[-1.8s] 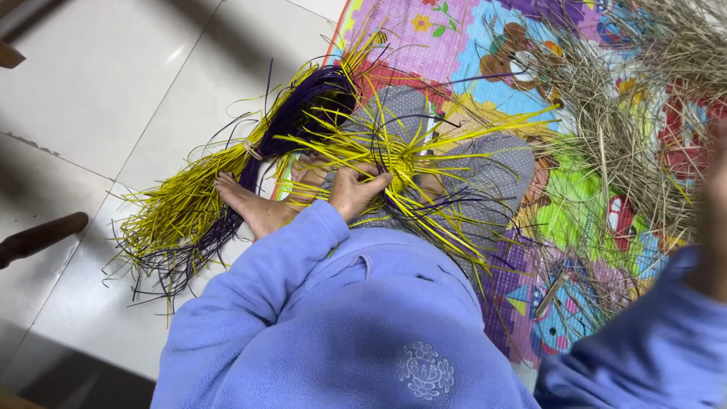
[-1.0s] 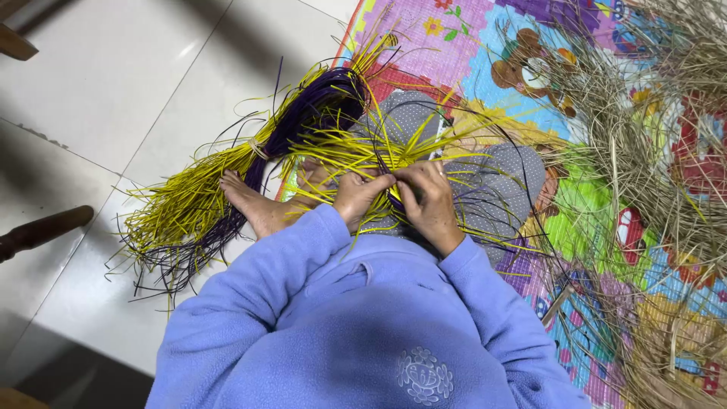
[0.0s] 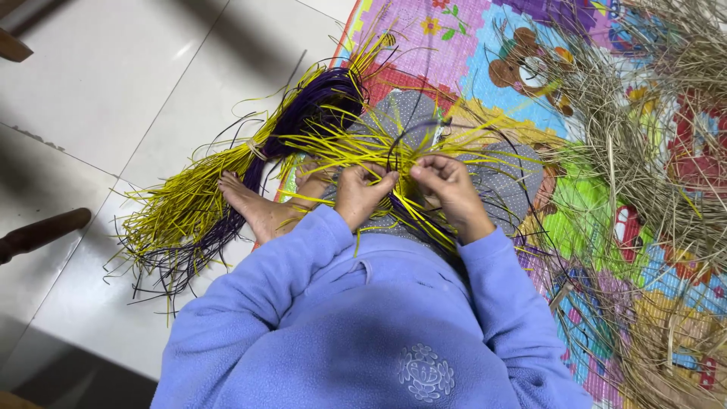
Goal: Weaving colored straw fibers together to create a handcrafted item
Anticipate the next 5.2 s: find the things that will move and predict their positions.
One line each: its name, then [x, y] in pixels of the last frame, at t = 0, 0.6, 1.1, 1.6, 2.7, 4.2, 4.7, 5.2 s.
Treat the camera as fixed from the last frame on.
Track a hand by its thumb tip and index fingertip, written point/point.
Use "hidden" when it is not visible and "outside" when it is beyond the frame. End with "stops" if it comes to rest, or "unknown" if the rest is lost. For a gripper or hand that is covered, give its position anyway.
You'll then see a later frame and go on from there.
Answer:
left hand: [390, 179]/[387, 179] [397, 167]/[393, 173] [374, 190]/[391, 179] [370, 182]/[370, 178] [386, 188]/[389, 184] [389, 192]/[388, 190] [395, 189]/[394, 188] [401, 200]/[390, 191]
right hand: [412, 172]/[417, 169] [343, 221]/[357, 222] [346, 235]/[346, 213] [390, 199]/[397, 183] [394, 203]/[408, 201] [402, 196]/[402, 191] [397, 200]/[397, 198] [403, 176]/[401, 179]

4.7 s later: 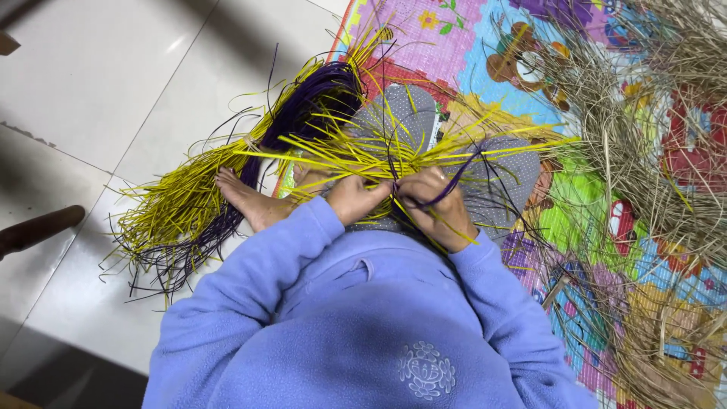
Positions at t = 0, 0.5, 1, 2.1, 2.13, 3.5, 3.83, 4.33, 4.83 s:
right hand: [398, 196]/[397, 195] [403, 173]/[401, 176] [406, 199]/[403, 180] [402, 181]/[404, 177] [403, 181]/[404, 177] [407, 185]/[407, 176] [402, 211]/[407, 195] [583, 159]/[576, 182] unknown

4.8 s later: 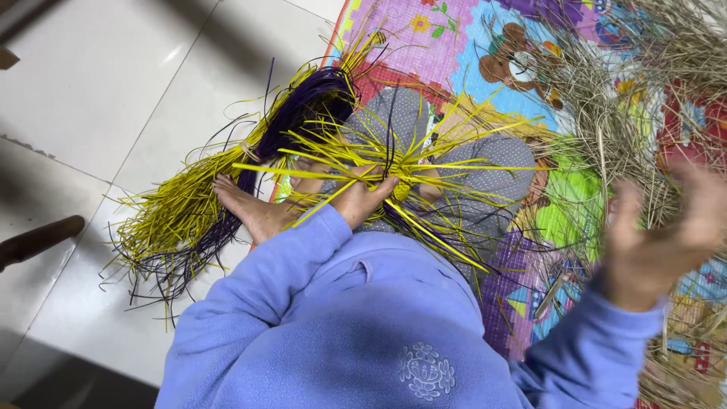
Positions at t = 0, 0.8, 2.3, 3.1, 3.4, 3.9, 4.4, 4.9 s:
left hand: [393, 182]/[384, 181] [392, 182]/[387, 169] [375, 188]/[370, 192] [377, 190]/[376, 188] [370, 188]/[374, 182] [378, 187]/[374, 187] [376, 183]/[376, 180] [391, 191]/[386, 188]

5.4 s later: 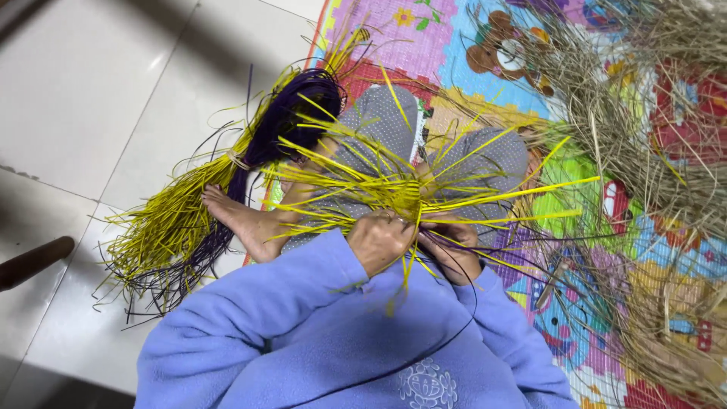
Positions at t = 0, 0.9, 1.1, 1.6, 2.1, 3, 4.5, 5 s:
yellow and purple woven straw piece: [404, 202] [413, 211] [413, 208] [411, 207] [398, 183] [379, 180] [384, 178] [386, 178]
left hand: [408, 229]/[406, 231] [436, 241]/[427, 240] [436, 240]/[426, 238] [439, 237]/[428, 233] [389, 200]/[386, 192] [369, 181]/[369, 183] [380, 188]/[377, 189] [380, 182]/[380, 179]
right hand: [414, 238]/[424, 227] [436, 243]/[443, 232] [435, 241]/[441, 230] [429, 235]/[435, 226] [396, 190]/[395, 187] [376, 196]/[373, 197] [390, 186]/[387, 185] [390, 199]/[390, 201]

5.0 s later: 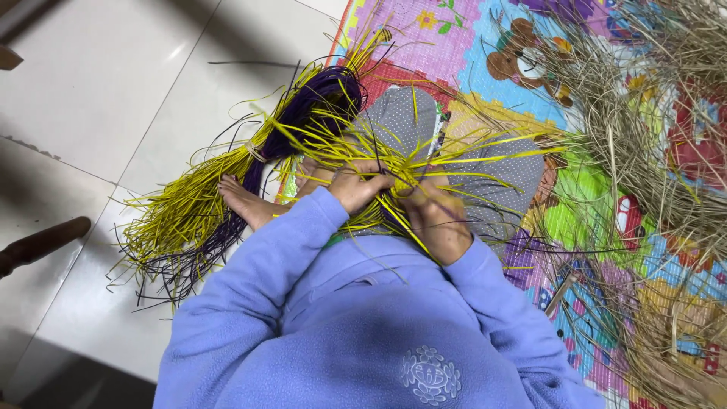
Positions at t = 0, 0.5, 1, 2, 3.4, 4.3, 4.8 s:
left hand: [391, 181]/[391, 178] [396, 178]/[390, 181] [220, 92]/[252, 110] [356, 180]/[362, 182] [393, 187]/[384, 187] [395, 192]/[393, 187] [397, 186]/[392, 189]
right hand: [401, 199]/[401, 200] [382, 228]/[404, 221] [389, 235]/[409, 230] [383, 235]/[397, 229] [423, 221]/[427, 211] [403, 199]/[409, 190] [404, 208]/[397, 199]

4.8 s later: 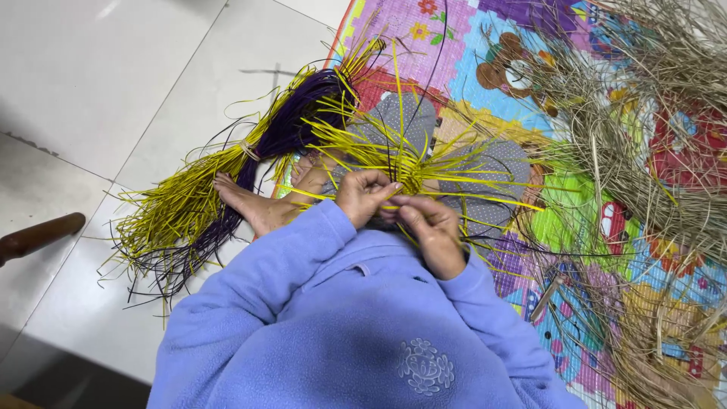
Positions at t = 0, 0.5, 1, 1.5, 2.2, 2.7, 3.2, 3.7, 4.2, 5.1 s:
yellow and purple woven straw piece: [406, 177] [399, 180] [397, 182] [396, 180] [392, 176] [389, 174] [390, 173] [392, 174] [392, 170] [376, 177]
left hand: [395, 188]/[390, 191] [382, 195]/[380, 195] [377, 195]/[378, 194] [381, 199]/[382, 196] [378, 195]/[379, 192] [380, 186]/[381, 188] [378, 189]/[379, 183] [384, 189]/[383, 188] [383, 188]/[377, 186] [367, 185]/[368, 187]
right hand: [403, 208]/[396, 200] [377, 227]/[358, 217] [410, 202]/[413, 199] [400, 198]/[401, 199] [387, 197]/[389, 189] [392, 184]/[389, 180] [389, 182]/[389, 179] [397, 190]/[393, 190] [395, 180]/[394, 173] [380, 186]/[378, 183]

